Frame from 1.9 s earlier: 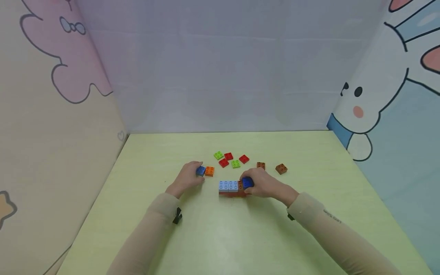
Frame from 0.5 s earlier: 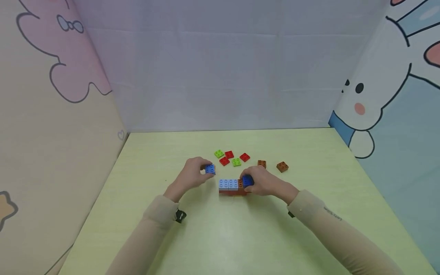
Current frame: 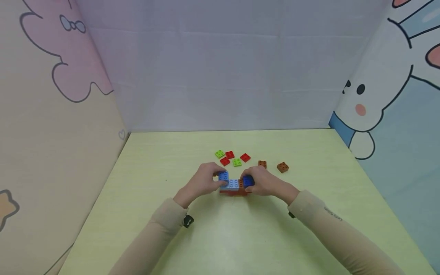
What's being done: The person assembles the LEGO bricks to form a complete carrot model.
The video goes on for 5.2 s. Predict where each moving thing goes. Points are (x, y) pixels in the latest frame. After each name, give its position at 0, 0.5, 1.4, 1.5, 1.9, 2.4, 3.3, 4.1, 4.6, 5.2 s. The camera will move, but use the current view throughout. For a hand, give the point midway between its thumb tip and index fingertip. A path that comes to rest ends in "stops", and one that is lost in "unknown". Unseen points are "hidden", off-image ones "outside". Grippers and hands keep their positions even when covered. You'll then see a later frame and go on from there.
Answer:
left hand: (226, 178) (231, 182) (233, 183) (232, 184) (233, 184) (232, 184) (232, 184) (232, 183) (217, 165) (213, 168)

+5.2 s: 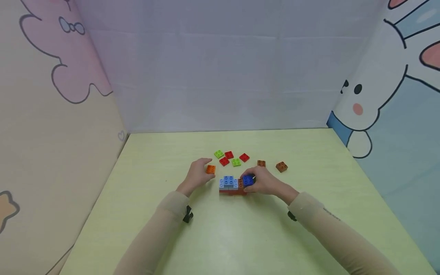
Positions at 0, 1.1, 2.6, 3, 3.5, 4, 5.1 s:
orange square LEGO brick: (211, 170) (211, 170) (234, 172) (238, 176) stops
left hand: (212, 168) (212, 170) (237, 173) (240, 178) (241, 180) stops

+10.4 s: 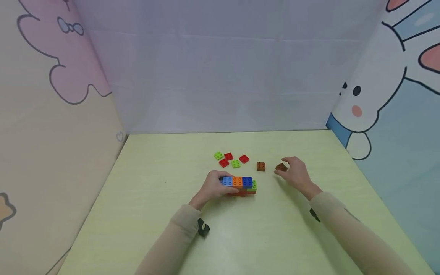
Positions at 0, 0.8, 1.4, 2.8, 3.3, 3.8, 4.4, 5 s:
brown square LEGO brick: (281, 168) (281, 169) (270, 163) (246, 173) (245, 178) stops
right hand: (278, 166) (276, 168) (265, 163) (240, 176) (240, 181) stops

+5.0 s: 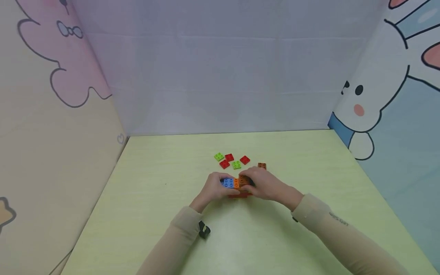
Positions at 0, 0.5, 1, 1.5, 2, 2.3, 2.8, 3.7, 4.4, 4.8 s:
brown square LEGO brick: (262, 165) (262, 165) (262, 165) (262, 165) (262, 165) (262, 165) (262, 165) (262, 165) (261, 170) (249, 167)
right hand: (240, 184) (240, 185) (239, 185) (239, 184) (238, 185) (242, 181) (250, 176) (258, 166) (256, 170) (245, 168)

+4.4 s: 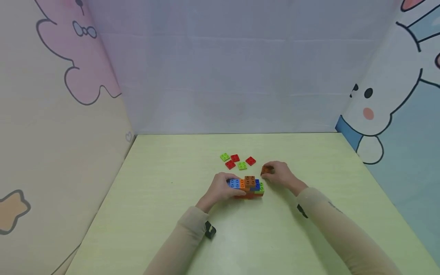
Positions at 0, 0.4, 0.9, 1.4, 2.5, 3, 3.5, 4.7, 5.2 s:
brown square LEGO brick: (267, 170) (255, 167) (243, 172) (240, 179) stops
right hand: (262, 171) (251, 168) (238, 174) (235, 181) (236, 183) (235, 184) (236, 185) (242, 176) (260, 162)

